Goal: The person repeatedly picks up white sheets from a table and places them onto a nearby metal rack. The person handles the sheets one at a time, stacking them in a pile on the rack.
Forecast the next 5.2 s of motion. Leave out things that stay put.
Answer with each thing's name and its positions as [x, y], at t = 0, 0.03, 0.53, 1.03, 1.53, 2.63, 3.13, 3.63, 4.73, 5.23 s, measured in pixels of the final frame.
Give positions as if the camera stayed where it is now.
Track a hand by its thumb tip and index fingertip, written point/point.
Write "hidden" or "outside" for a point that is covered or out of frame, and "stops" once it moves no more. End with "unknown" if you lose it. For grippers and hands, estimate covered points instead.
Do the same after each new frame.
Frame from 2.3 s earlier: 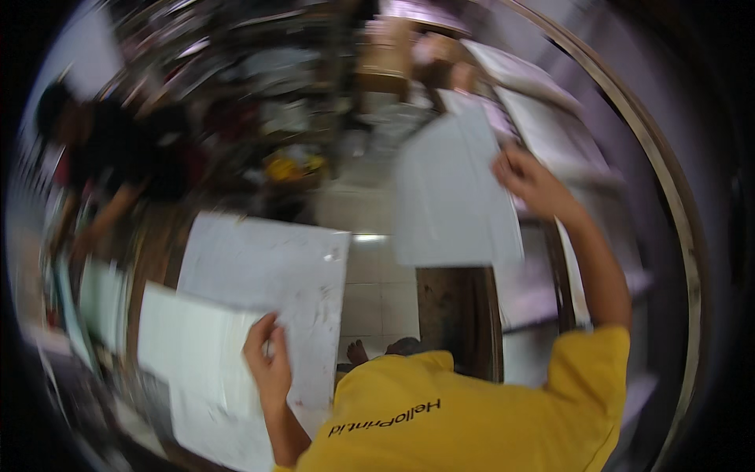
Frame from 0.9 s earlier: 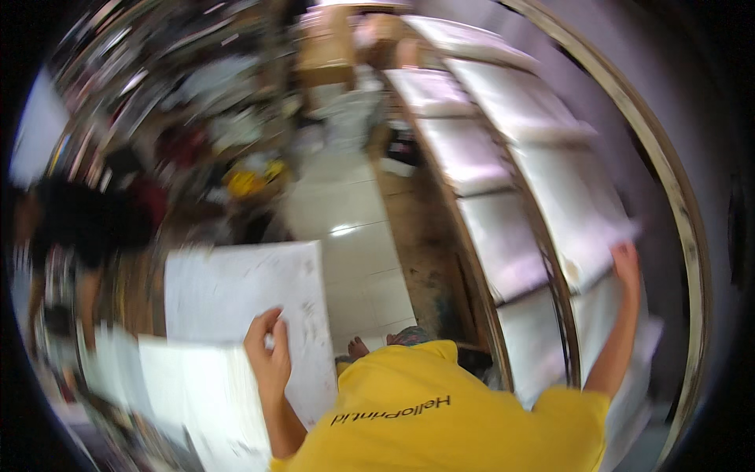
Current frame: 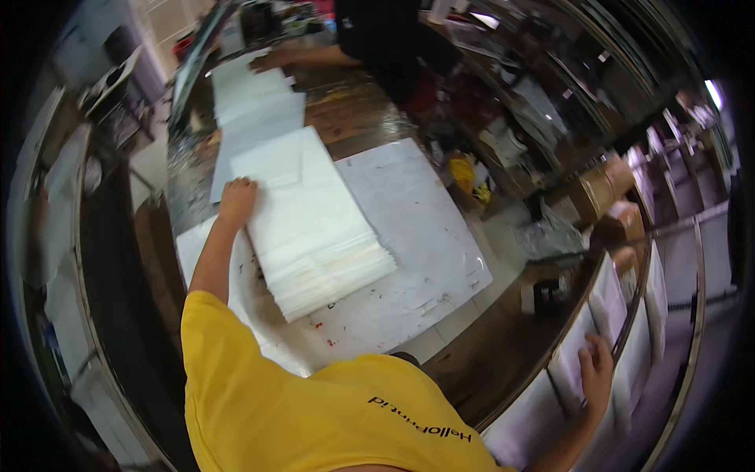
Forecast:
white translucent sheet: [257, 144] [255, 142] [363, 171] [495, 278] [654, 319] [624, 363] [637, 357] stops
white translucent sheet: hidden hidden hidden hidden hidden hidden hidden [291, 110] [298, 124] [508, 176]
left hand: [248, 195]/[248, 193] [248, 194]/[247, 193] [385, 226]/[394, 221] [488, 311]/[497, 303] [457, 279]/[461, 265] [461, 273]/[463, 258] [480, 258]/[479, 247] [329, 207]/[320, 198] [273, 179]/[264, 177] [490, 195]/[481, 200]
right hand: [583, 352]/[588, 338] [579, 353]/[583, 339] [443, 284]/[453, 248] [554, 298]/[551, 287] [660, 352]/[659, 349] [617, 434]/[617, 437] [657, 379]/[659, 383] [629, 243]/[628, 239] [538, 255]/[536, 250] [489, 220]/[499, 215]

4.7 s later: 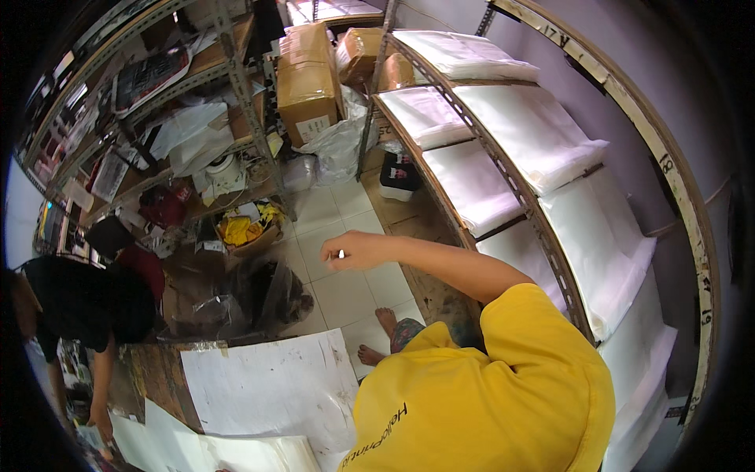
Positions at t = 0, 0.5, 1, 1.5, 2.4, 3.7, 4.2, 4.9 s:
white translucent sheet: [175, 439] [215, 331] [313, 280] [450, 119] [524, 133] [510, 120] stops
white translucent sheet: hidden hidden hidden hidden hidden [204, 458] [218, 366] [335, 131]
left hand: [224, 468]/[223, 471] [244, 319]/[249, 330] [301, 260]/[305, 271] [285, 326]/[294, 335] [306, 330]/[312, 339] outside [220, 337]/[214, 330] [268, 268]/[262, 267]
right hand: [331, 269]/[325, 260] [268, 352]/[265, 330] [316, 272]/[316, 259] [519, 84]/[513, 76] [566, 156]/[567, 156] [321, 218]/[320, 217] [275, 381]/[248, 365] [376, 66]/[369, 66]

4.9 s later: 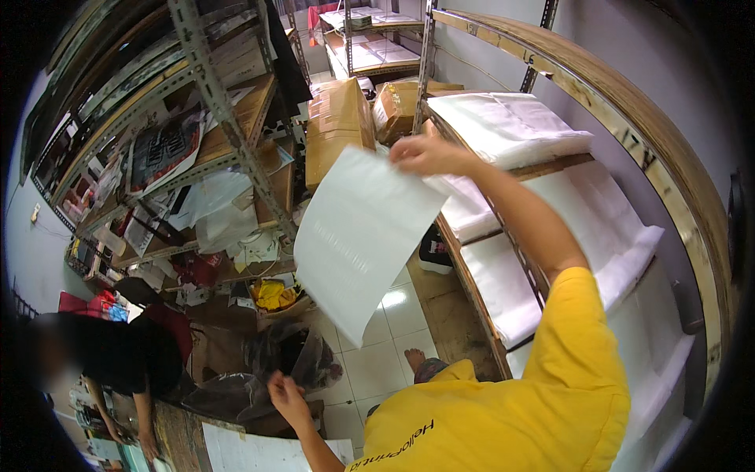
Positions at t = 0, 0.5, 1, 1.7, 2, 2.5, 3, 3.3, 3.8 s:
white translucent sheet: [360, 236] [492, 90] [496, 107] [475, 125] stops
white translucent sheet: hidden hidden hidden hidden hidden outside outside outside [214, 428]
left hand: [286, 377]/[281, 373] [348, 362]/[346, 361] [345, 349]/[344, 350] [346, 358]/[341, 358] [314, 376]/[309, 377] outside outside outside [262, 420]/[261, 420]
right hand: [401, 169]/[394, 164] [563, 111]/[564, 111] [580, 133]/[581, 134] [579, 137]/[580, 137] [517, 95]/[521, 91] [364, 132]/[355, 124] [319, 302]/[318, 299] [339, 301]/[339, 298] [278, 414]/[260, 396]

